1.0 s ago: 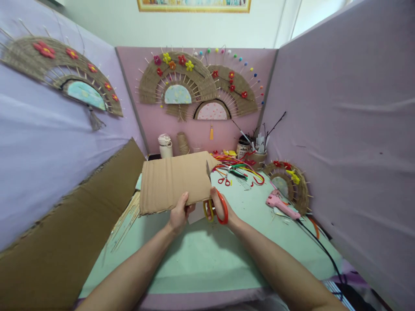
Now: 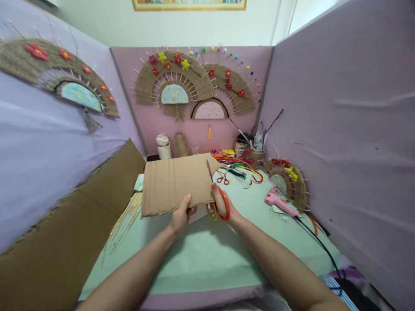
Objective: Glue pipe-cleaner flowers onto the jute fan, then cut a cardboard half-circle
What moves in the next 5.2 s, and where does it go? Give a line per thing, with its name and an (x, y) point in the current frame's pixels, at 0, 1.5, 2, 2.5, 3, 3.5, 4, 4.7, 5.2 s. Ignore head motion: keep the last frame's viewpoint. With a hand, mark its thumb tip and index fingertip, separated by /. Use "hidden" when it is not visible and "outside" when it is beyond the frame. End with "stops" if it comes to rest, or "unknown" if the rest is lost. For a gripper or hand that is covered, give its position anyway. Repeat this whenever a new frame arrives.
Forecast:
small brown cardboard sheet: (178, 183) (181, 189) (182, 188) (199, 184) (190, 212) (190, 224) (194, 227) (193, 219) (194, 226)
red and yellow scissors: (215, 194) (221, 190) (220, 190) (230, 188) (235, 209) (237, 215) (237, 211) (233, 180) (230, 184)
triangular cardboard offcut: (214, 164) (219, 168) (219, 167) (222, 160) (219, 174) (222, 181) (227, 182) (258, 190) (258, 190)
left hand: (191, 193)/(189, 209) (195, 200)/(191, 218) (195, 199)/(192, 218) (199, 202)/(198, 202) (204, 167)/(201, 171) (206, 174)/(203, 179) (212, 179)/(206, 184) (196, 174)/(191, 178) (187, 190)/(189, 189)
right hand: (213, 182)/(210, 203) (216, 177)/(203, 187) (215, 179)/(212, 197) (219, 181)/(227, 193) (221, 200)/(229, 211) (227, 204)/(231, 220) (228, 198)/(228, 219) (224, 177)/(227, 186) (219, 192)/(225, 190)

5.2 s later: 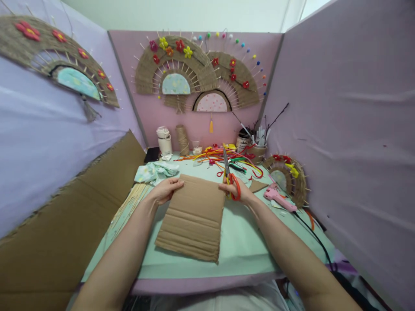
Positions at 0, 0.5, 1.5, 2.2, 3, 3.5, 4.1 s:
small brown cardboard sheet: (193, 218) (201, 176) (194, 176) (204, 171) (202, 176) (202, 176) (209, 164)
red and yellow scissors: (230, 178) (244, 176) (236, 179) (236, 178) (233, 181) (235, 180) (242, 177)
left hand: (187, 182)/(188, 182) (169, 166)/(175, 167) (185, 189)/(188, 181) (167, 139)/(156, 135) (165, 127)/(155, 126) (159, 127)/(152, 128) (188, 158)/(189, 161)
right hand: (218, 186)/(224, 184) (229, 173)/(236, 177) (229, 178)/(230, 182) (223, 180)/(230, 181) (221, 179)/(228, 182) (222, 179)/(229, 182) (229, 177)/(235, 177)

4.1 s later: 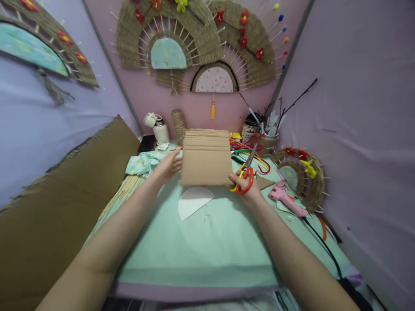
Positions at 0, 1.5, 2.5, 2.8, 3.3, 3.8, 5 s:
small brown cardboard sheet: (206, 158) (178, 155) (203, 194) (201, 194) stops
red and yellow scissors: (244, 175) (237, 187) stops
white half-circle template: (194, 201) (191, 207) (199, 204) (198, 209) (195, 209) (194, 214) (197, 214)
left hand: (182, 149)/(184, 153) (165, 166)/(167, 161) (189, 197)/(190, 196) (182, 203)/(179, 199) (182, 203)/(176, 202) (183, 218)/(190, 200) (184, 223)/(196, 205)
right hand: (229, 174)/(236, 174) (198, 208)/(198, 189) (205, 195)/(207, 194) (205, 199)/(208, 199) (201, 200)/(202, 199) (208, 217)/(200, 201) (213, 222)/(201, 206)

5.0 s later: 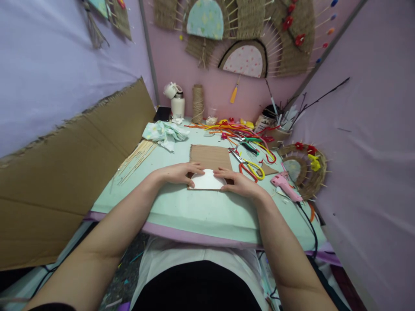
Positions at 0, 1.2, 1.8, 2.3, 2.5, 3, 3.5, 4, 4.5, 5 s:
left hand: (195, 186)/(206, 174) (196, 186)/(207, 174) (195, 186)/(206, 173) (221, 201)/(218, 178) (229, 207)/(216, 179) (225, 205)/(215, 181) (197, 183)/(204, 169) (220, 201)/(214, 182) (225, 203)/(214, 181) unknown

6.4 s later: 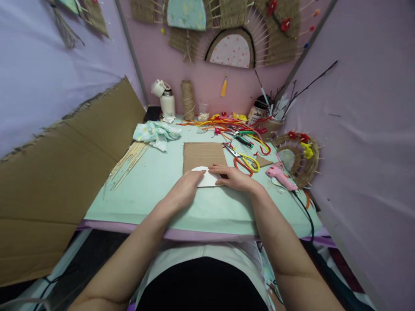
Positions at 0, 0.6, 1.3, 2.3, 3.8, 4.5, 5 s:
left hand: (199, 179)/(207, 172) (203, 184)/(208, 177) (204, 183)/(208, 179) (203, 184)/(208, 176) (215, 190)/(208, 175) (194, 182)/(205, 170) (190, 185)/(204, 172)

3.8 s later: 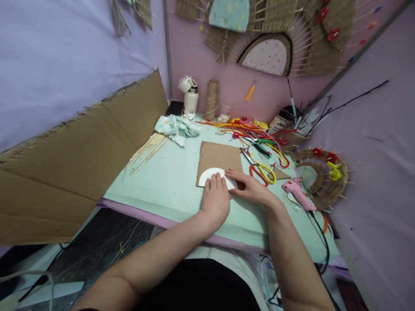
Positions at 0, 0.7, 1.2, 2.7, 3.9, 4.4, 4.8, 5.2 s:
red pen: hidden hidden hidden hidden hidden (262, 130) (203, 160) (196, 168)
left hand: (228, 193)/(223, 177) (210, 181)/(222, 171) (205, 183)/(220, 173) (221, 190)/(224, 176) (222, 193)/(224, 177) stops
right hand: (231, 191)/(222, 174) (233, 190)/(223, 173) (234, 191)/(224, 173) (231, 186)/(223, 171) (267, 148)/(265, 147) (255, 135)/(254, 127) (201, 155)/(203, 161) (193, 164)/(196, 169)

